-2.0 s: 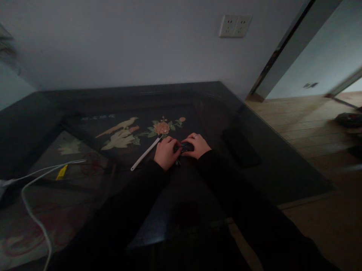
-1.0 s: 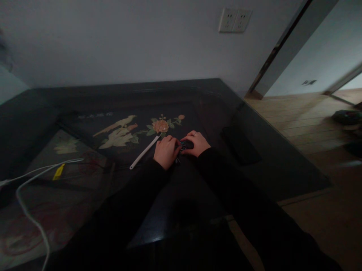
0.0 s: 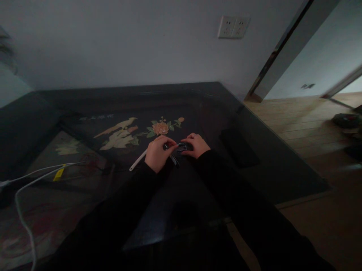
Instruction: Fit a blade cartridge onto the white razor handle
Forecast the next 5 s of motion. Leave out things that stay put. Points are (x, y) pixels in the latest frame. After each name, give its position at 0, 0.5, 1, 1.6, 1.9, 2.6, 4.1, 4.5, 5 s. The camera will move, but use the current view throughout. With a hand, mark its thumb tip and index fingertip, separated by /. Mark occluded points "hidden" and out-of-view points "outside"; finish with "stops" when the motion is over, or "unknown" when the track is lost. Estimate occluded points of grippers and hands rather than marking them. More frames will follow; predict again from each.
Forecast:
white and black razor handle: (171, 156) (171, 156) (171, 156) (171, 156) (171, 156) (171, 156) (187, 145) (180, 157) (180, 158)
razor blade cartridge: (166, 147) hidden hidden (165, 159) (164, 161) (164, 161) (160, 156) (160, 158) (161, 160)
left hand: (175, 146)/(174, 146) (163, 161)/(161, 162) (165, 163)/(162, 164) (160, 160)/(170, 157) (159, 163)/(169, 159) (159, 161)/(168, 159) (164, 163)/(161, 151) (163, 166)/(159, 150) (164, 168)/(161, 151)
right hand: (181, 154)/(180, 141) (166, 161)/(162, 154) (164, 164)/(162, 161) (165, 158)/(165, 157) (164, 161)/(164, 159) (168, 156)/(166, 152) (178, 146)/(176, 146) (175, 158)/(170, 157) (175, 159)/(169, 158)

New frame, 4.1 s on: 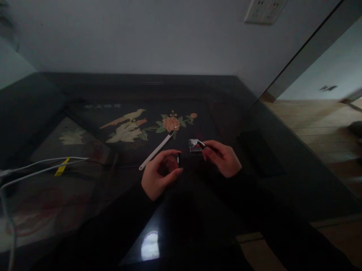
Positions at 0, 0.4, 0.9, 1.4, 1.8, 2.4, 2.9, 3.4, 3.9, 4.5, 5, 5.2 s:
white and black razor handle: (207, 148) (198, 160) (198, 162) stops
razor blade cartridge: (179, 160) (179, 162) (181, 165) stops
left hand: (184, 168)/(180, 153) (183, 172)/(179, 152) (183, 175)/(181, 154) (184, 175)/(181, 154) (184, 175)/(181, 154) (184, 175)/(182, 155) (185, 176)/(182, 155) (185, 175)/(181, 155) (184, 175)/(181, 155) (185, 175)/(181, 155) (188, 177)/(180, 157) (188, 178)/(181, 158)
right hand: (202, 149)/(196, 148) (197, 163)/(191, 161) (197, 165)/(189, 162) (198, 165)/(189, 161) (198, 165)/(190, 161) (197, 164)/(191, 161) (198, 165)/(190, 161) (198, 165)/(190, 161) stops

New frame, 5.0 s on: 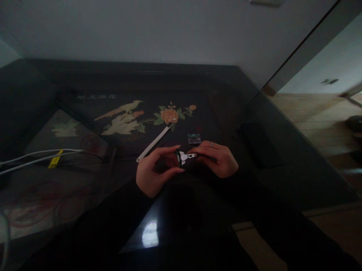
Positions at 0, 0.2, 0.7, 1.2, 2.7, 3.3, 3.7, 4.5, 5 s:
left hand: (186, 169)/(178, 148) (186, 170)/(179, 150) (186, 169)/(179, 149) (185, 167)/(179, 148) (182, 163)/(180, 145) stops

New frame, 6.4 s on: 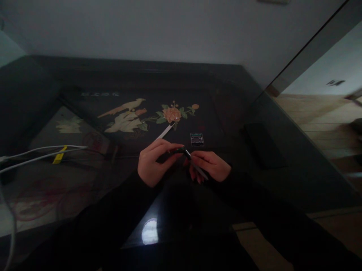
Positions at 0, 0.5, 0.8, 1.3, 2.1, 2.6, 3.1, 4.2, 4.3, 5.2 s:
white and black razor handle: (196, 164) (196, 165) (196, 165) (195, 169) (217, 141) (216, 141) hidden (214, 138) stops
razor blade cartridge: (179, 150) (179, 151) (179, 150) (179, 150) (210, 127) (210, 127) hidden (209, 127) stops
clear plastic cartridge case: (197, 139) (197, 139) (197, 139) (197, 139) (197, 139) (197, 139) (198, 139) (187, 154) stops
razor blade cartridge with green strip: (197, 135) (197, 135) (197, 135) (197, 135) (197, 135) (197, 135) (198, 135) (187, 151) stops
left hand: (180, 152)/(183, 147) (180, 153)/(181, 150) (179, 152)/(182, 148) (180, 152)/(184, 144) (180, 153)/(187, 150) (181, 155)/(188, 154) (181, 154)/(187, 154) (180, 155)/(183, 150) stops
right hand: (188, 157)/(186, 165) (188, 158)/(186, 165) (188, 158)/(186, 159) (187, 164)/(185, 159) (214, 136)/(216, 136) (213, 136)/(214, 136) (201, 144)/(201, 132) (191, 154)/(190, 150) (191, 154)/(189, 150) (189, 151)/(189, 152)

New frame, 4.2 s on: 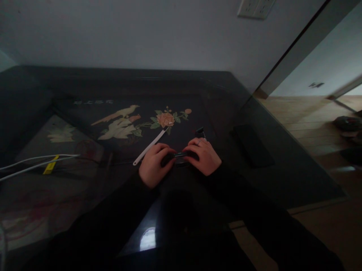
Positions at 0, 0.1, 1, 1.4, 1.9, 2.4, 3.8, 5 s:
razor blade cartridge with green strip: (180, 154) (180, 154) (180, 155) (180, 155) (181, 159) (181, 164) (181, 158) (179, 156)
left hand: (173, 158)/(176, 153) (174, 159)/(177, 153) (174, 160)/(177, 156) (175, 156)/(178, 154) (177, 158)/(177, 160) (180, 162)/(178, 161) (176, 156)/(175, 161) (174, 159)/(178, 155)
right hand: (184, 157)/(183, 153) (184, 157)/(182, 153) (182, 154)/(182, 155) (183, 153)/(183, 155) (182, 157)/(183, 159) (183, 166)/(179, 162) (181, 155)/(183, 157) (180, 159)/(181, 158)

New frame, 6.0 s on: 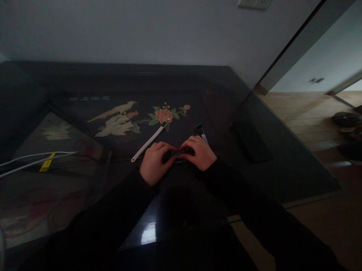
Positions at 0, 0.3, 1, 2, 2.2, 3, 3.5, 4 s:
white and black razor handle: (204, 137) (204, 137) (204, 137) (204, 137) (204, 137) (208, 141) (207, 142) (203, 145)
clear plastic cartridge case: (179, 156) (179, 156) (179, 158) (218, 135) (216, 138) hidden hidden hidden
razor blade cartridge with green strip: (178, 152) (178, 152) (178, 154) (217, 132) (216, 136) hidden hidden hidden
left hand: (175, 156)/(176, 151) (174, 156)/(177, 152) (171, 153)/(175, 148) (171, 152)/(176, 148) (172, 153)/(175, 149) (156, 140)/(160, 136) (149, 140)/(144, 144) (153, 143)/(147, 151)
right hand: (177, 156)/(180, 151) (178, 156)/(181, 152) (176, 171)/(176, 151) (214, 143)/(213, 131) (214, 146)/(212, 135) (201, 139)/(208, 143) (201, 139)/(206, 142) (197, 141)/(202, 144)

